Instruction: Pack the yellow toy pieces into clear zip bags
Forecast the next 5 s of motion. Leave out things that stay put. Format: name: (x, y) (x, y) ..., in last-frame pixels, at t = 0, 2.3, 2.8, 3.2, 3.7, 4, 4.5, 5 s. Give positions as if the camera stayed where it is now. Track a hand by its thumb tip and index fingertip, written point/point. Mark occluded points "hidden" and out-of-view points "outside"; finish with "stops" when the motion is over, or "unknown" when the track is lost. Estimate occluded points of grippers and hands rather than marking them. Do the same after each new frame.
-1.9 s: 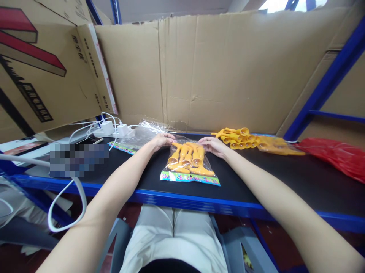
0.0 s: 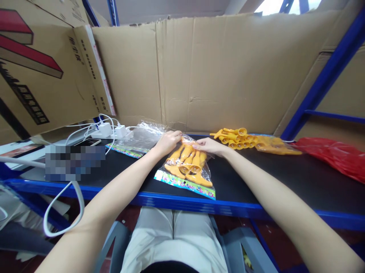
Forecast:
clear bag full of yellow toy pipes: (187, 167) hidden hidden (280, 144) (290, 145) (289, 145) (284, 144) (288, 145)
left hand: (176, 139)/(181, 141) (171, 138)/(176, 137) (171, 138)/(176, 137) (171, 138)/(175, 137) (171, 138)/(175, 137) (161, 140)/(162, 133) (156, 143)/(153, 140) (151, 132)/(152, 121)

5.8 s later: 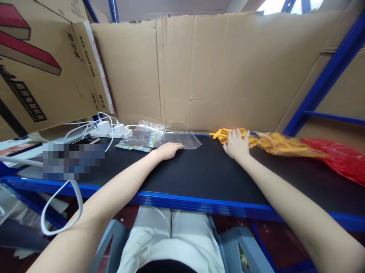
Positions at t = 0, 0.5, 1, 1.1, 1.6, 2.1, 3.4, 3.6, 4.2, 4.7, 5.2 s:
clear zip bag with colorful header: (173, 140) (171, 140) (167, 139) (166, 139) (164, 139) (161, 138) (159, 139) (164, 139) (175, 143) (181, 146) (194, 149)
yellow toy pipe: hidden (221, 134) (218, 134) (215, 131) (196, 144) (197, 146) (192, 143) (192, 142) (184, 148) (183, 145) (184, 144)
left hand: (174, 150)/(186, 148) (175, 149)/(182, 147) (172, 146)/(177, 146) (172, 146)/(176, 147) (167, 146)/(173, 149) (175, 144)/(173, 145) (178, 147)/(177, 147) (183, 146)/(181, 147) (176, 138)/(176, 135) (159, 138)/(160, 135) (171, 144)/(174, 139)
right hand: (226, 142)/(230, 131) (225, 140)/(227, 136) (226, 137)/(223, 135) (223, 136)/(222, 131) (204, 146)/(201, 141) (207, 150)/(204, 143) (203, 147)/(200, 141) (202, 146)/(200, 140) (193, 153)/(192, 148) (194, 150)/(192, 147) (197, 151)/(194, 146)

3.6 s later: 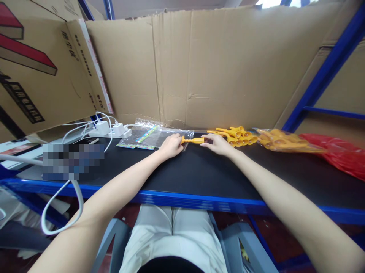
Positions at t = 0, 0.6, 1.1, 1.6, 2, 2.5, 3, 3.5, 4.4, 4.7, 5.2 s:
clear zip bag with colorful header: (164, 138) (174, 141) (180, 144) (194, 147) (191, 148) (189, 150) (177, 142) (175, 141) (175, 143) (183, 147) (187, 149)
yellow toy pipe: (192, 140) (184, 146) (183, 144) (184, 143) (183, 145) (179, 149) (169, 145) (168, 145) (166, 145) (173, 148) (176, 152)
yellow toy pipe: hidden hidden hidden hidden hidden (218, 133) (218, 134) (211, 139) (202, 141) (195, 143) (188, 147)
left hand: (182, 144)/(180, 146) (175, 137)/(175, 134) (158, 137)/(159, 134) (170, 142)/(173, 137) (172, 141)/(176, 137) (175, 142)/(176, 138) (161, 139)/(163, 137) (159, 141)/(161, 137) (161, 141)/(162, 137) (168, 143)/(170, 139) (172, 143)/(176, 140)
right hand: (202, 144)/(199, 138) (193, 151)/(191, 146) (193, 148)/(192, 145) (197, 149)/(193, 144) (197, 150)/(192, 144) (195, 152)/(188, 149) (213, 141)/(214, 134) (216, 142)/(218, 140) (208, 144)/(206, 140) (201, 146)/(200, 143) (200, 153)/(195, 146)

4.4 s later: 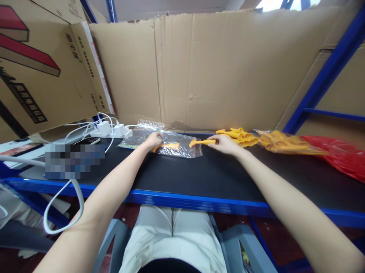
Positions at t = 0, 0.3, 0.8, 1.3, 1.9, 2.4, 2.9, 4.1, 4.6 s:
clear zip bag with colorful header: (176, 144) (184, 148) (188, 149) (190, 151) (190, 150) (189, 149) (190, 150) (178, 143) (178, 143)
yellow toy pipe: (167, 146) (174, 149) (177, 153) (179, 153) (180, 151) (179, 151) (179, 154) (171, 150) (171, 150)
yellow toy pipe: (203, 142) (196, 144) (189, 148) (187, 145) (185, 143) (185, 142) (186, 142) (175, 139) (175, 139)
yellow toy pipe: hidden hidden hidden hidden hidden hidden hidden (226, 139) (217, 145)
left hand: (162, 142)/(163, 138) (168, 144)/(170, 139) (172, 144)/(177, 141) (173, 142)/(178, 141) (174, 143)/(180, 142) (173, 144)/(180, 143) (175, 146)/(181, 144) (173, 141)/(173, 138) (172, 141)/(171, 138)
right hand: (209, 145)/(207, 141) (202, 147)/(201, 144) (201, 154)/(195, 147) (197, 150)/(195, 146) (196, 148)/(199, 145) (198, 153)/(195, 152) (197, 156)/(192, 155) (220, 145)/(223, 144) (219, 146)/(211, 142)

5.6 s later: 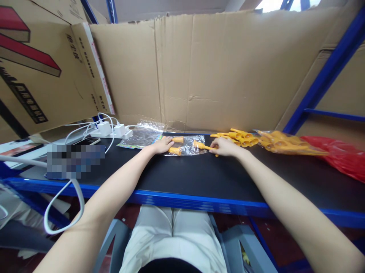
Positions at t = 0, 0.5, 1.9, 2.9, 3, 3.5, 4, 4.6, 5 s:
clear zip bag with colorful header: (180, 145) (185, 149) (189, 149) (190, 150) (190, 150) (187, 147) (184, 144) stops
yellow toy pipe: (172, 151) (174, 154) (180, 156) (183, 155) (183, 155) (181, 152) (177, 150) stops
yellow toy pipe: (176, 140) (179, 143) (184, 142) (186, 143) (186, 143) (182, 141) (178, 139) stops
yellow toy pipe: (205, 147) (201, 145) (191, 146) (191, 147) (191, 147) (188, 143) (184, 142) stops
yellow toy pipe: hidden hidden hidden hidden hidden (224, 140) (223, 140) (212, 144) (211, 144)
left hand: (174, 142)/(173, 138) (178, 142)/(178, 141) (180, 141)/(180, 135) (184, 148)/(187, 142) (184, 148)/(187, 143) (181, 146)/(181, 145) (176, 144)/(176, 143) stops
right hand: (210, 151)/(211, 150) (207, 147)/(209, 149) (201, 144)/(203, 143) (197, 153)/(192, 146) (196, 152)/(194, 147) (201, 149)/(195, 143) (220, 145)/(220, 144) (210, 146)/(207, 145) (216, 147)/(209, 142)

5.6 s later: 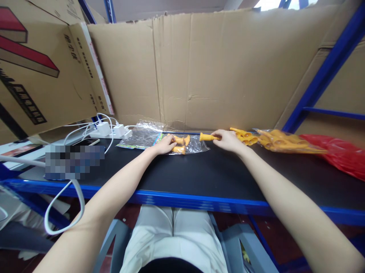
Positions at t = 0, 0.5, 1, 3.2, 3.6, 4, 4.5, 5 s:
yellow toy pipe: (210, 137) (213, 144) (206, 144) (193, 150) (192, 149) (192, 149) (191, 149) (187, 150)
left hand: (176, 143)/(175, 143) (177, 143)/(176, 144) (178, 144)/(178, 144) (179, 141)/(179, 139) (179, 141)/(178, 139) (178, 141)/(178, 139) (177, 140)/(179, 139) (175, 137)/(177, 136)
right hand: (215, 140)/(211, 137) (218, 146)/(213, 146) (210, 146)/(206, 146) (200, 147)/(202, 147) (203, 143)/(207, 152) (203, 143)/(209, 154) (205, 139)/(204, 147) (200, 151)/(213, 151)

